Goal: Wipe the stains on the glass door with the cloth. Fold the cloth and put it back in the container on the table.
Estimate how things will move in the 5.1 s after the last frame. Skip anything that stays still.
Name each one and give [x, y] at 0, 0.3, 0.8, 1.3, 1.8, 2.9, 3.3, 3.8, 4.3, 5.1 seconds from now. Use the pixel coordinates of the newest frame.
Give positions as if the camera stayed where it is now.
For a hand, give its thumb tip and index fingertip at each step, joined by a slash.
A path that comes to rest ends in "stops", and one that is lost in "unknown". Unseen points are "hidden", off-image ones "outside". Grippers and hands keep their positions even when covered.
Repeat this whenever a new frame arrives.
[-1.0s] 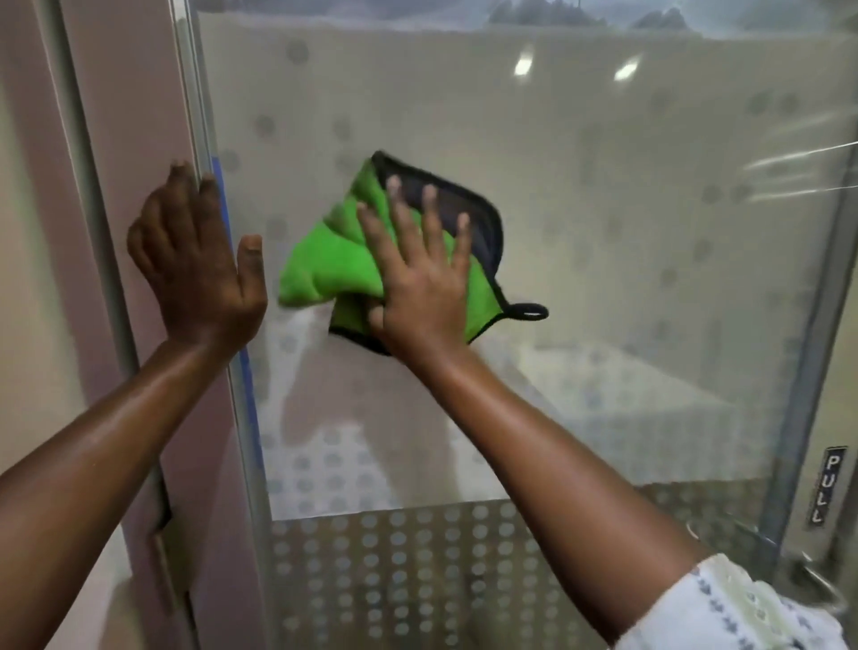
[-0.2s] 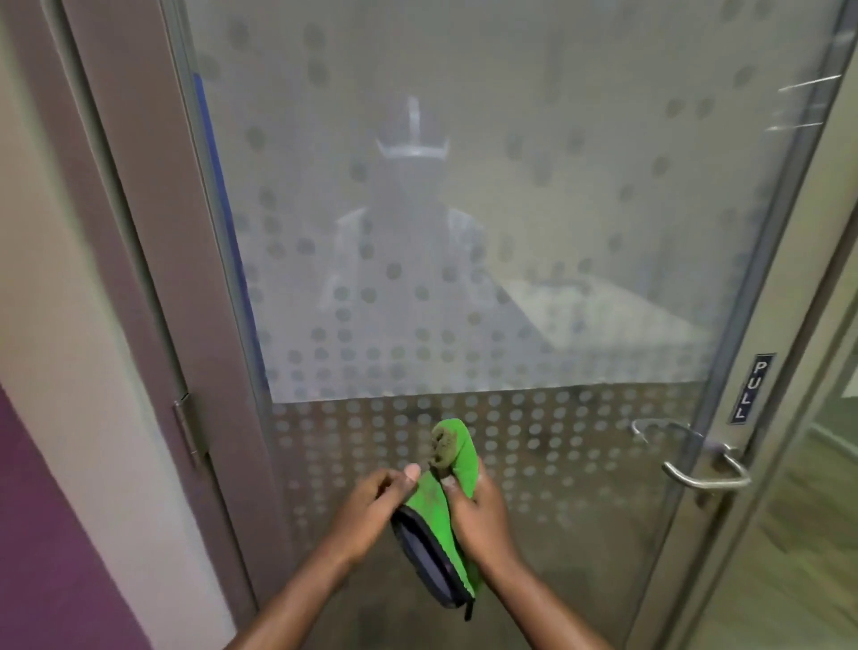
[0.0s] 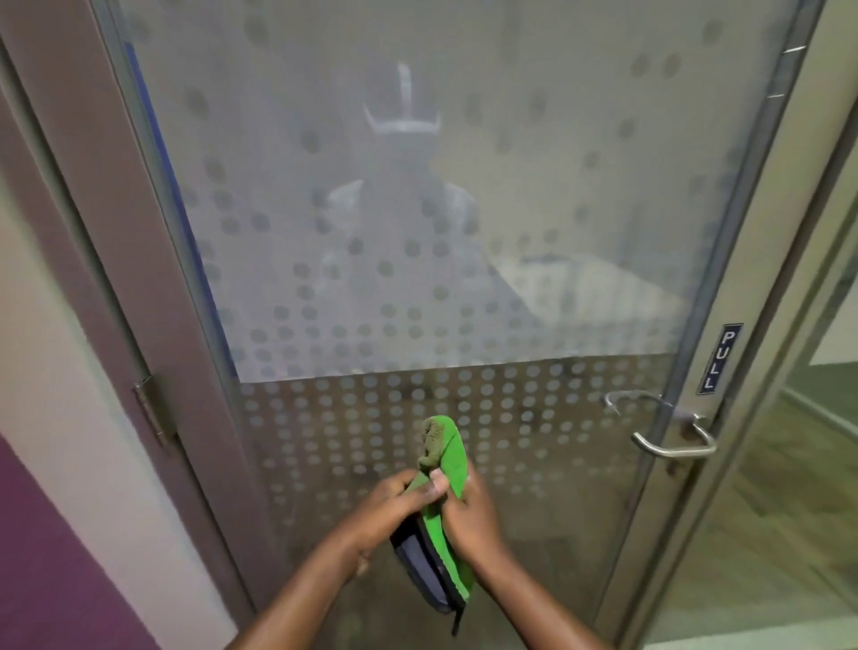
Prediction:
green cloth with black trim: [434, 520] [506, 564] [618, 617] outside outside hidden hidden hidden hidden hidden
left hand: [447, 478]/[448, 487] [523, 507]/[517, 517] [609, 540]/[621, 563] outside outside unknown
right hand: [435, 473]/[431, 454] [485, 528]/[505, 468] [628, 554]/[577, 574] outside outside unknown

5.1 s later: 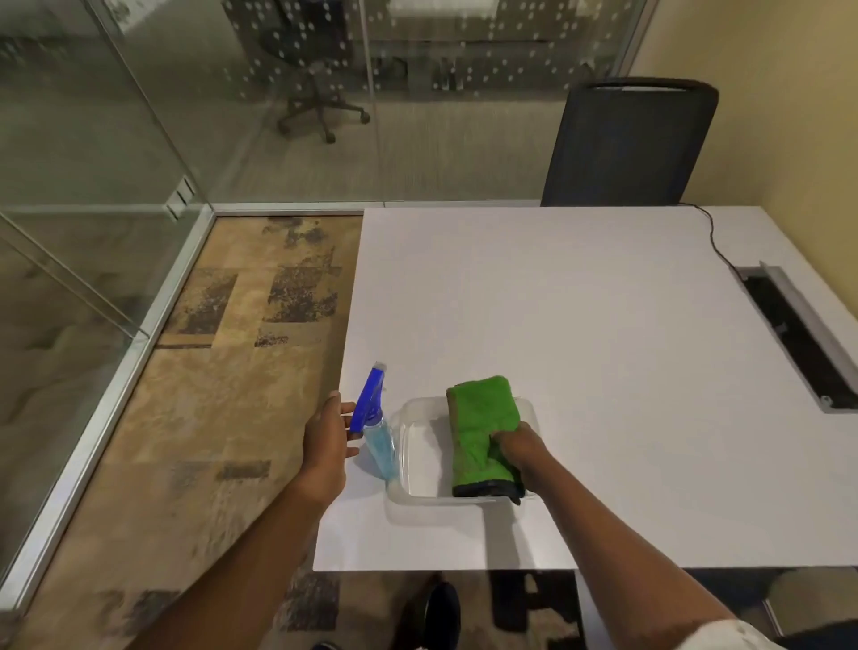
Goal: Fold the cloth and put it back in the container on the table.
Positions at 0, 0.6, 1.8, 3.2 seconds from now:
spray bottle with blue nozzle: [375, 429] [375, 429] [374, 418] [426, 412]
left hand: [335, 395]/[356, 409] [341, 414]/[351, 417] [391, 414]/[362, 412] [446, 419]/[422, 393]
right hand: [496, 435]/[492, 433] [499, 439]/[506, 440] [460, 464]/[474, 433] [453, 469]/[470, 467]

